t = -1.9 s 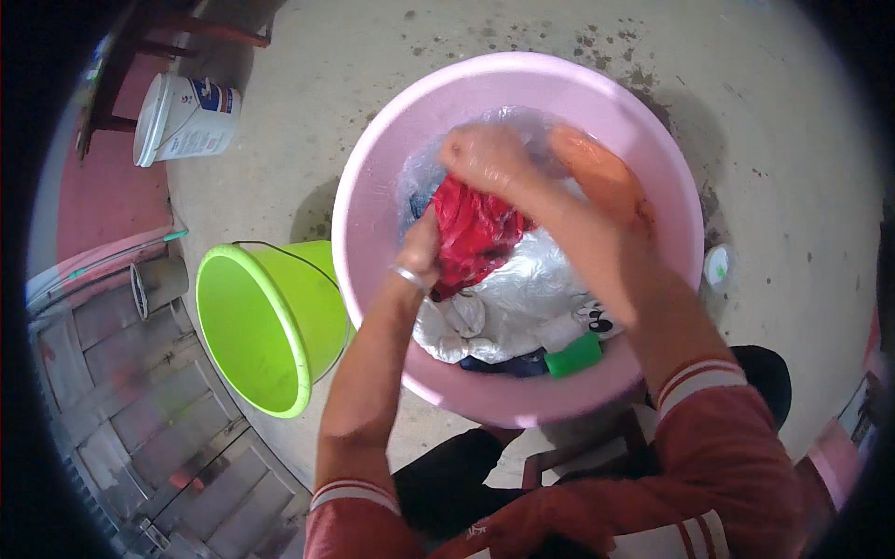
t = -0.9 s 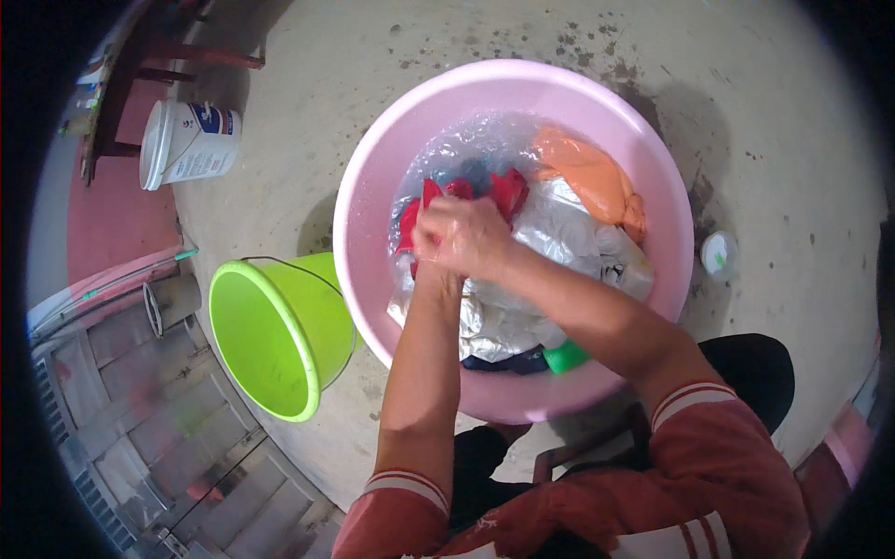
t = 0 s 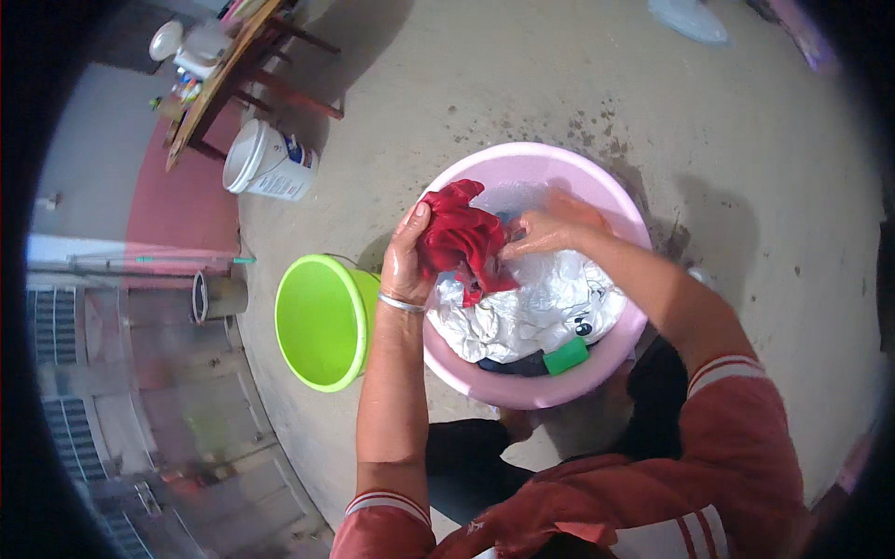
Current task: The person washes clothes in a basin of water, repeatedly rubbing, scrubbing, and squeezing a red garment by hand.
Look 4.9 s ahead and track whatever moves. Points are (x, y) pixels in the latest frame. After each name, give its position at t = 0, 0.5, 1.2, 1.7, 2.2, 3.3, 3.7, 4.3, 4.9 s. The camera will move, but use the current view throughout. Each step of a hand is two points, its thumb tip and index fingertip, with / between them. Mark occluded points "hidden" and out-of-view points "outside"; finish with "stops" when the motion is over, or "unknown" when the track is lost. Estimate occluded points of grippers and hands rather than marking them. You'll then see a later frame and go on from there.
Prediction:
red garment: (460, 238) (512, 260) (504, 276) (501, 265) (456, 298) (500, 252) (500, 299) (480, 277) (530, 239)
left hand: (426, 201)/(452, 189) (464, 253)/(478, 246) (474, 235)/(492, 234) (441, 246)/(446, 246) (462, 243)/(475, 242) (474, 244)/(455, 210) (511, 250)/(500, 232) (419, 237)/(420, 234) (449, 184)/(466, 180)
right hand: (508, 257)/(504, 242) (525, 219)/(515, 218) (483, 231)/(496, 239) (499, 224)/(488, 231) (454, 274)/(461, 274) (521, 191)/(522, 186) (481, 238)/(477, 233) (493, 244)/(489, 244) (534, 175)/(539, 180)

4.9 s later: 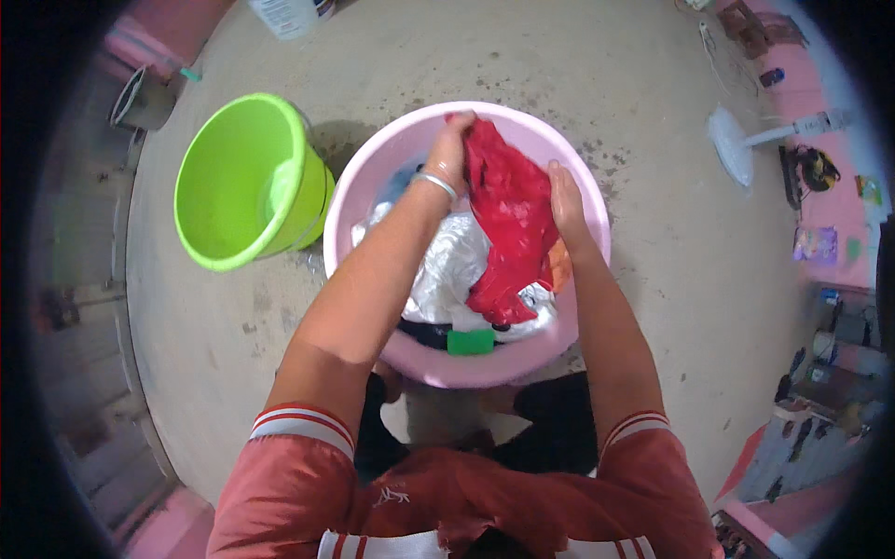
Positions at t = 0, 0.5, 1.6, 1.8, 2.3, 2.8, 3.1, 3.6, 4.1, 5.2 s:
red garment: (509, 217) (490, 251) (484, 239) (506, 240) (490, 246) (505, 233) (457, 191) (489, 210) (457, 177) (465, 187)
left hand: (478, 116)/(493, 125) (446, 233)/(430, 214) (454, 168)/(451, 166) (462, 163)/(468, 167) (466, 153)/(485, 157) (477, 182)/(457, 168) (438, 146)/(464, 155) (465, 139)/(480, 152) (446, 151)/(467, 162) (436, 186)/(434, 184)
right hand: (551, 165)/(546, 171) (482, 196)/(490, 182) (493, 180)/(497, 170) (495, 167)/(494, 165) (457, 179)/(469, 166) (507, 185)/(511, 181) (433, 216)/(439, 208) (496, 144)/(505, 144) (438, 194)/(444, 196) (489, 188)/(492, 171)

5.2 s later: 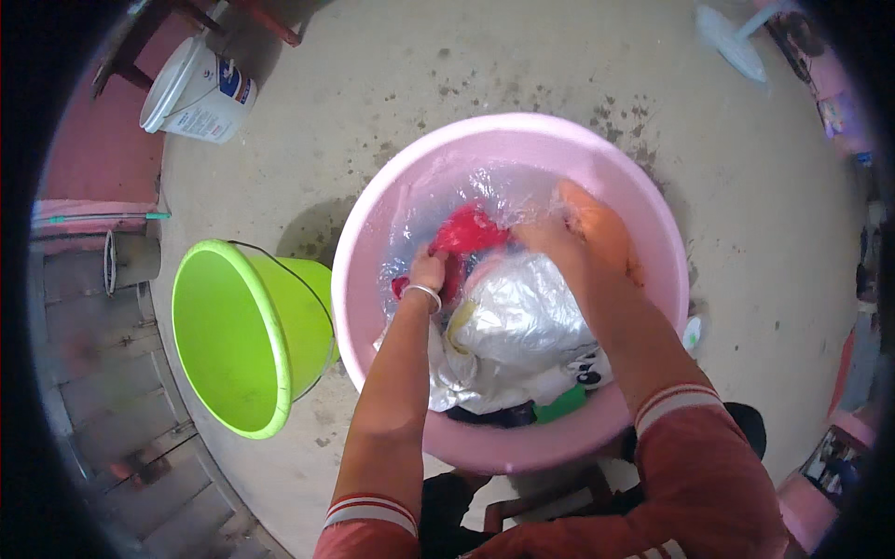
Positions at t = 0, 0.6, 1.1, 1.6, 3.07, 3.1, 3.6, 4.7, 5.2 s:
red garment: (464, 235) (475, 280) (450, 277) (471, 342) (510, 333) (515, 336) (558, 341) (536, 350) (525, 354)
left hand: (433, 247)/(431, 243) (447, 250)/(463, 253) (442, 239)/(457, 238) (472, 397)/(466, 392) (500, 378)/(498, 370) (508, 379)/(506, 369) (485, 352)/(484, 339) (482, 344)/(481, 348) (476, 332)/(475, 332)
right hand: (492, 226)/(486, 203) (470, 217)/(479, 217) (472, 231)/(479, 226) (506, 316)/(512, 308) (568, 303)/(570, 296) (565, 309)/(566, 301) (628, 265)/(625, 266) (671, 321)/(678, 304) (569, 332)/(568, 319)

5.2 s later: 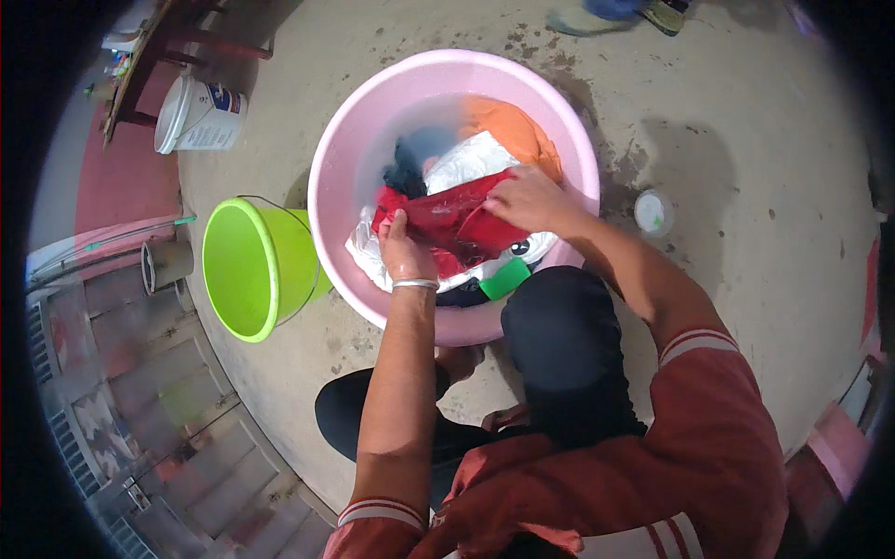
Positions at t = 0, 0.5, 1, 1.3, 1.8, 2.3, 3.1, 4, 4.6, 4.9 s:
red garment: (454, 224) (470, 228) (410, 213) (465, 215) (418, 233) (384, 210) (401, 245) (425, 253) (391, 220) (381, 221)
left hand: (403, 205)/(402, 206) (423, 214)/(423, 216) (341, 173)/(352, 178) (378, 134)/(400, 121) (359, 141)/(380, 136) (319, 150)/(342, 151) (340, 154)/(356, 150) (335, 147)/(353, 146) (364, 181)/(373, 175) (332, 164)/(330, 180)
right hand: (494, 201)/(501, 195) (536, 209)/(530, 193) (417, 147)/(416, 149) (368, 147)/(385, 144) (323, 177)/(347, 180) (404, 160)/(423, 158) (310, 168)/(345, 168) (318, 196)/(339, 185) (341, 127)/(362, 136) (379, 159)/(397, 155)

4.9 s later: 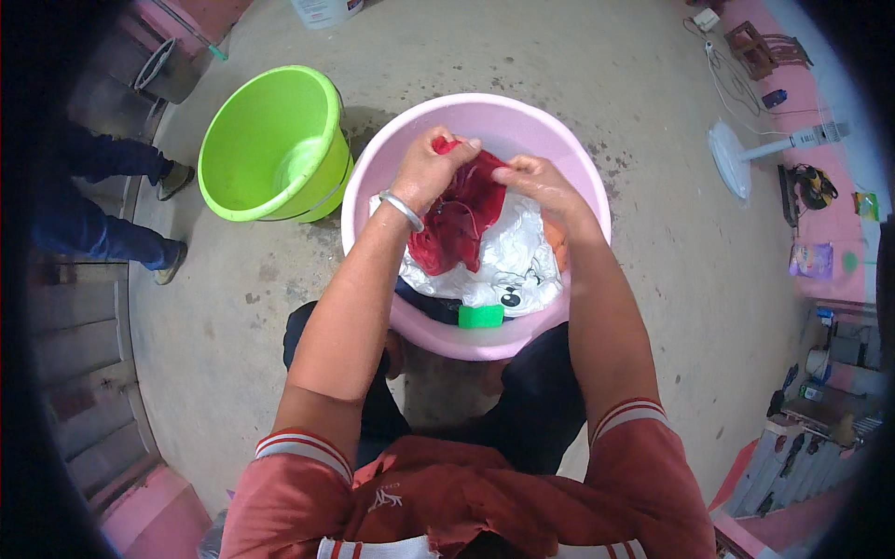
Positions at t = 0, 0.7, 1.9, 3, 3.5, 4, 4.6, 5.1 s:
red garment: (460, 212) (433, 252) (495, 172) (489, 206) (476, 232) (470, 202) (486, 216) (474, 211)
left hand: (478, 144)/(462, 152) (421, 135)/(439, 141) (465, 107)/(462, 118) (470, 126)/(479, 140) (472, 124)/(488, 133) (475, 139)/(476, 148) (468, 127)/(487, 139) (476, 152)/(469, 153)
right hand: (496, 169)/(499, 175) (417, 150)/(426, 169) (616, 140)/(602, 137) (511, 140)/(499, 158) (477, 124)/(469, 146) (488, 170)/(482, 161) (488, 127)/(489, 145) (492, 136)/(496, 154)

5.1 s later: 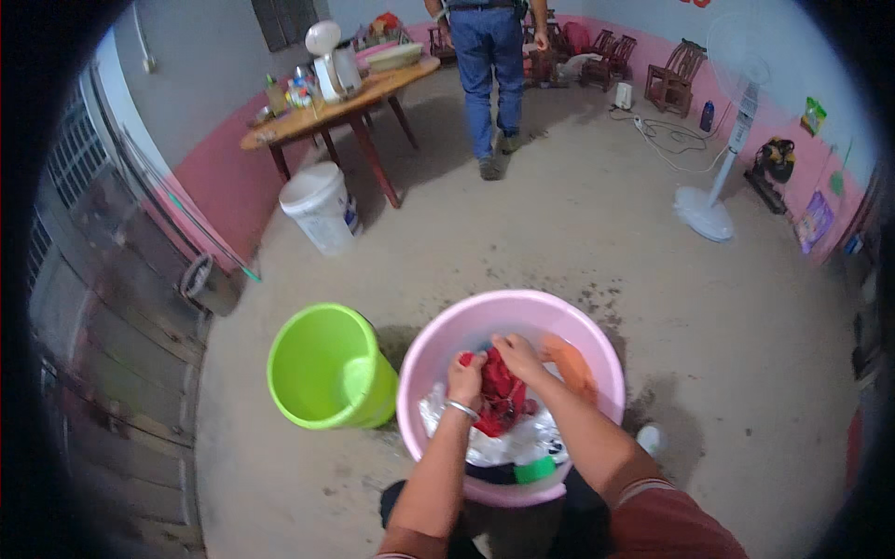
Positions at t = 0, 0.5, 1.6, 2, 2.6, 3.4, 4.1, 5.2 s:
red garment: (499, 393) (489, 420) (493, 421) (503, 398) (464, 372) (479, 403) (484, 381) (498, 414)
left hand: (485, 350)/(480, 352) (445, 347)/(461, 357) (450, 346)/(468, 348) (480, 342)/(501, 344) (419, 347)/(430, 350) (445, 349)/(443, 375) (470, 386)/(460, 382) (465, 360)/(474, 362)
right hand: (493, 332)/(503, 343) (455, 355)/(465, 365) (468, 355)/(475, 367) (486, 341)/(492, 347) (446, 377)/(449, 376) (485, 378)/(487, 370) (493, 370)/(505, 357) (461, 375)/(469, 381)

